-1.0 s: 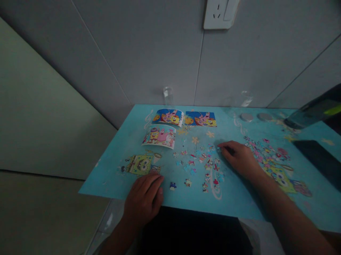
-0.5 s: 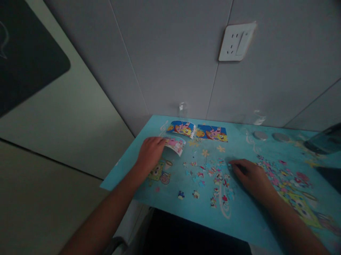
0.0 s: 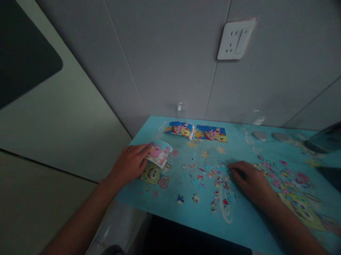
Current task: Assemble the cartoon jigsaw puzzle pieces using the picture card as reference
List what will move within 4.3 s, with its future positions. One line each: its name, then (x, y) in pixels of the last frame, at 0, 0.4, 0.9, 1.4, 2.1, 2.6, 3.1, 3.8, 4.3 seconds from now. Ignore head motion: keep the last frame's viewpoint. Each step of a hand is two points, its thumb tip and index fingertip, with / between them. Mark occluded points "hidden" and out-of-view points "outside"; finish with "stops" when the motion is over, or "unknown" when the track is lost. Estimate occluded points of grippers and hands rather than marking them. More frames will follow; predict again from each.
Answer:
white-bordered cartoon group picture card: (158, 153) (163, 156) (163, 156) (163, 156) (165, 159) (166, 157) stops
curled dark blue cartoon picture card: (180, 129) (180, 129) (177, 118) (176, 131) stops
left hand: (145, 158)/(152, 147) (170, 135)/(173, 128) (163, 121)/(166, 119) (172, 139)/(174, 136) (161, 168)/(165, 158) (165, 172)/(168, 157) (167, 182)/(170, 167) (167, 178)/(169, 166) (166, 178)/(169, 166)
right hand: (233, 170)/(228, 168) (233, 170)/(228, 168) (233, 171)/(227, 169) (235, 170)/(229, 168) (233, 171)/(229, 168) (234, 173)/(231, 168) (234, 172)/(231, 168) (234, 171)/(231, 167) (183, 190)/(179, 175)

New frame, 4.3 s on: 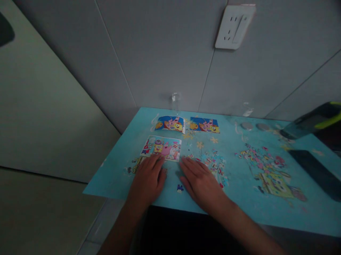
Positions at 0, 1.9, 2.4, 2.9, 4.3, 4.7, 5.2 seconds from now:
pink patterned puzzle piece: hidden hidden hidden hidden (235, 202) (228, 237) hidden

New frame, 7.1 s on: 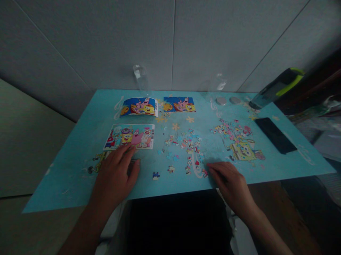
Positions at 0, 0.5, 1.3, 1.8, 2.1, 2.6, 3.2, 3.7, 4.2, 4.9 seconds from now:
right hand: (212, 172)/(207, 167) (208, 176)/(204, 171) (208, 176)/(205, 172) (197, 188)/(188, 175) (194, 180)/(186, 168) (203, 170)/(195, 163) (201, 157)/(195, 152) (185, 135)/(184, 135) (182, 136)/(184, 135) (185, 136)/(182, 134)

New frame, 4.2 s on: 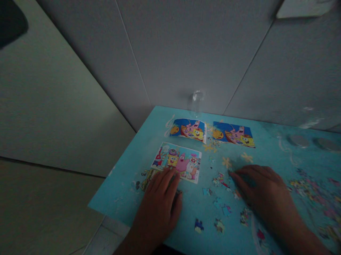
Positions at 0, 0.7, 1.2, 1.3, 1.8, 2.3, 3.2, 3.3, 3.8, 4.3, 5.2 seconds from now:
right hand: (234, 177)/(236, 176) (239, 179)/(233, 172) (238, 178)/(233, 171) (238, 178)/(233, 172) (238, 176)/(232, 171) (239, 175)/(235, 172) (250, 169)/(244, 164) (248, 172)/(241, 167) (242, 176)/(234, 168) (250, 176)/(242, 167) (275, 175)/(266, 169)

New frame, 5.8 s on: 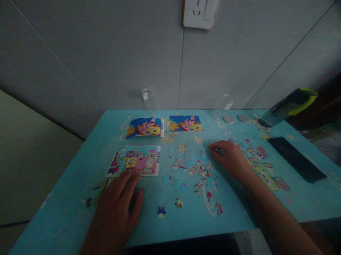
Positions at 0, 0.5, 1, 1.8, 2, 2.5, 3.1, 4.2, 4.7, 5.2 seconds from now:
light blue puzzle piece: hidden hidden hidden (208, 161) (208, 162) (210, 156) (209, 156) (210, 149) stops
right hand: (213, 150)/(208, 149) (211, 153)/(206, 151) (210, 154)/(204, 153) (211, 161)/(210, 161) (210, 162)/(211, 163) (215, 158)/(211, 159) (215, 160)/(210, 159) (213, 153)/(208, 149) (215, 149)/(213, 149) (216, 149)/(211, 147)

